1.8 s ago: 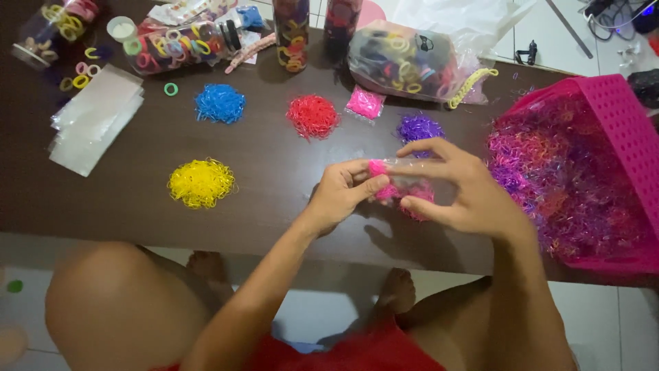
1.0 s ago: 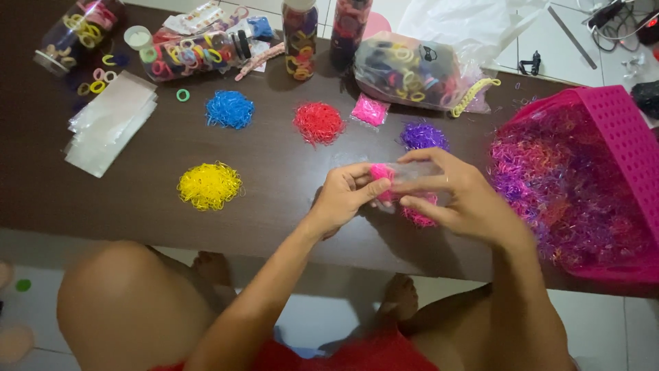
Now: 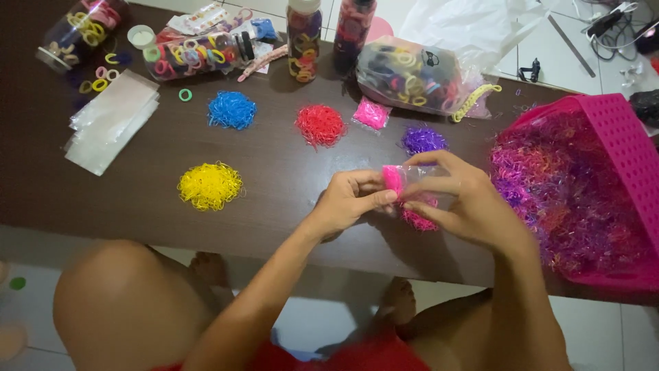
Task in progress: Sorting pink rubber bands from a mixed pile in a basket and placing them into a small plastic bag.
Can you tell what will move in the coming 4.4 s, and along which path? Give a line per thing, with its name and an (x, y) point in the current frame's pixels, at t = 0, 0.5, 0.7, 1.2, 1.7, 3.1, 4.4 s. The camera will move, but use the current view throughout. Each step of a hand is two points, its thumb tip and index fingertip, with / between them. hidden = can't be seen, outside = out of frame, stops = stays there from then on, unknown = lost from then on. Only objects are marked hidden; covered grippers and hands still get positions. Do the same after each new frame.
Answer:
small clear plastic bag of pink rubber bands: (414, 184) (411, 187) (408, 184) (400, 179) (405, 185) (402, 185) (381, 148)
left hand: (391, 199)/(397, 187) (392, 199)/(399, 183) (395, 191)/(398, 179) (390, 185)/(390, 172) (395, 190)/(395, 178) (394, 191)/(393, 178) (371, 163)/(374, 154)
right hand: (414, 211)/(402, 197) (414, 211)/(396, 199) (406, 211)/(401, 200) (425, 186)/(419, 168) (412, 189)/(397, 179) (406, 195)/(390, 180) (439, 197)/(436, 190)

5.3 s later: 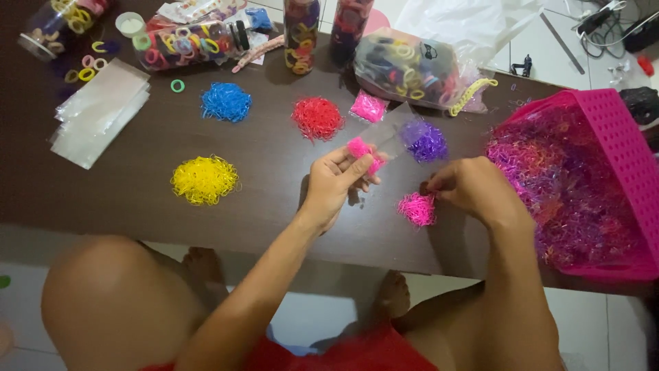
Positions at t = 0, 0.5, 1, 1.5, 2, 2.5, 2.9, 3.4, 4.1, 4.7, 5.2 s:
small clear plastic bag of pink rubber bands: (381, 141) (388, 143) (409, 163) (409, 165) (410, 171) (392, 145) (393, 144) (395, 146) (414, 165) (414, 184) (412, 189)
pinch of pink rubber bands: hidden (432, 196) (457, 157) (434, 162) hidden hidden hidden hidden hidden hidden hidden
pinch of pink rubber bands: hidden hidden hidden hidden hidden hidden hidden (430, 198) (464, 163) (445, 176) (427, 183)
left hand: (370, 156)/(372, 146) (374, 160)/(375, 149) (389, 182)/(393, 165) (389, 183)/(394, 170) (393, 184)/(393, 170) (378, 160)/(378, 153) (380, 159)/(379, 150) (378, 161)/(378, 150) (394, 183)/(396, 171) (397, 202)/(406, 178) (395, 207)/(406, 186)
right hand: (444, 197)/(431, 192) (432, 200)/(440, 197) (458, 161)/(462, 150) (459, 156)/(442, 156) (428, 163)/(403, 170) (492, 124)/(461, 126) (442, 201)/(425, 189) (438, 202)/(435, 197) (467, 170)/(467, 163) (447, 185)/(446, 168) (431, 192)/(429, 180)

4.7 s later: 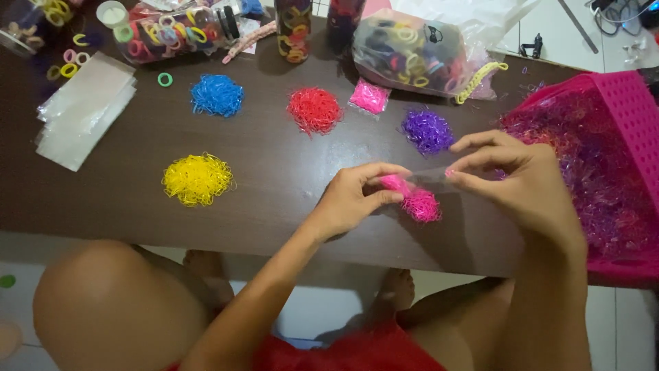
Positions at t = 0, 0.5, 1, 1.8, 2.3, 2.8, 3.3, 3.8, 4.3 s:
pinch of pink rubber bands: (449, 173) (429, 181) (428, 173) hidden hidden hidden hidden hidden hidden
right hand: (451, 182)/(450, 165) (434, 190)/(432, 178) (466, 152)/(437, 172) (433, 192)/(406, 185) (439, 176)/(418, 188) (440, 179)/(407, 179) (445, 169)/(406, 168) (432, 180)/(412, 185) (421, 183)/(410, 198)

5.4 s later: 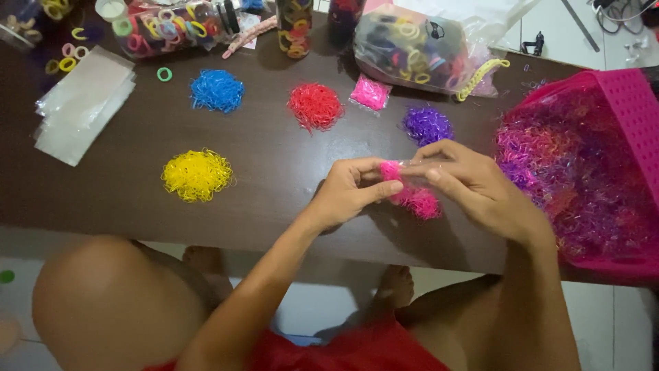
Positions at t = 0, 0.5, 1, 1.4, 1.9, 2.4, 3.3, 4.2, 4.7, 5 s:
small clear plastic bag of pink rubber bands: (413, 177) (395, 133) (396, 136) (396, 136) (412, 151) (417, 167) (411, 189) stops
pinch of pink rubber bands: hidden hidden (434, 190) (440, 187) (454, 172) (457, 156) (423, 184) hidden hidden hidden
left hand: (396, 191)/(403, 175) (374, 156)/(381, 139) (381, 152)/(384, 144) (377, 158)/(384, 145) (390, 172)/(394, 151) (397, 186)/(403, 162) (399, 207)/(410, 180) (398, 209)/(411, 183) stops
right hand: (431, 174)/(402, 172) (445, 188)/(436, 175) (443, 196)/(438, 192) (457, 193)/(447, 181) (462, 173)/(456, 163) (462, 163)/(461, 150) (439, 188)/(434, 171) (445, 170)/(412, 185) (446, 170)/(414, 188) (422, 189)/(404, 192)

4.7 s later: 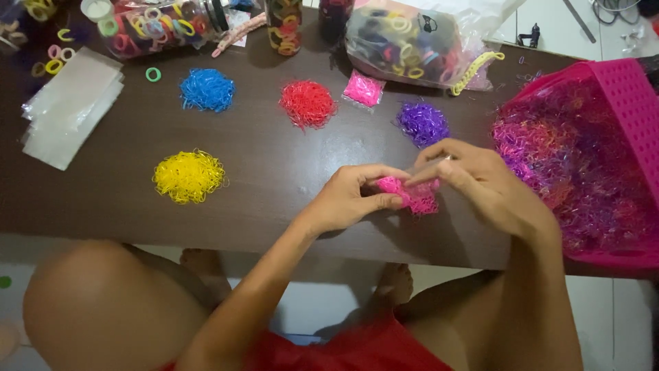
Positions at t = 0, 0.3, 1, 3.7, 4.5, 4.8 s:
small clear plastic bag of pink rubber bands: (413, 183) (411, 185) (428, 164) (427, 168) (393, 182) (386, 180)
left hand: (400, 206)/(409, 181) (398, 207)/(407, 184) (456, 316)/(480, 290) (60, 240)/(19, 197) (367, 187)/(369, 175) (365, 184)/(368, 172)
right hand: (443, 165)/(412, 184) (419, 185)/(402, 189) (439, 148)/(412, 156) (432, 160)/(414, 165) (402, 168)/(398, 193) (401, 173)/(396, 188)

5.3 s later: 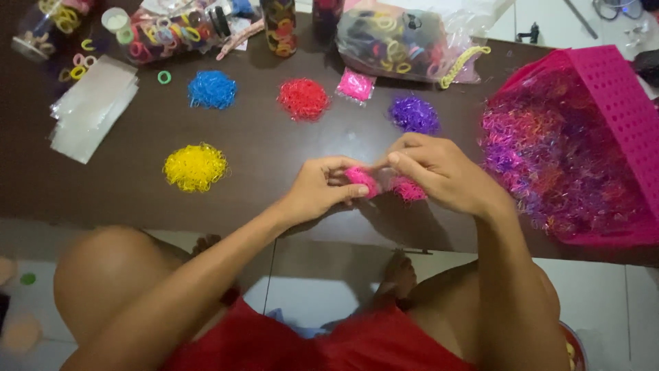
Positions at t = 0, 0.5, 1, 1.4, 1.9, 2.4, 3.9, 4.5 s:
pinch of pink rubber bands: hidden hidden (419, 165) (424, 166) (438, 166) (434, 159) (429, 162) (426, 156)
right hand: (391, 157)/(395, 183) (446, 156)/(430, 138) (432, 177)/(430, 170) (437, 174)/(430, 163) (446, 169)/(442, 157) (452, 157)/(443, 153) (443, 166)/(442, 161) (432, 160)/(427, 150)

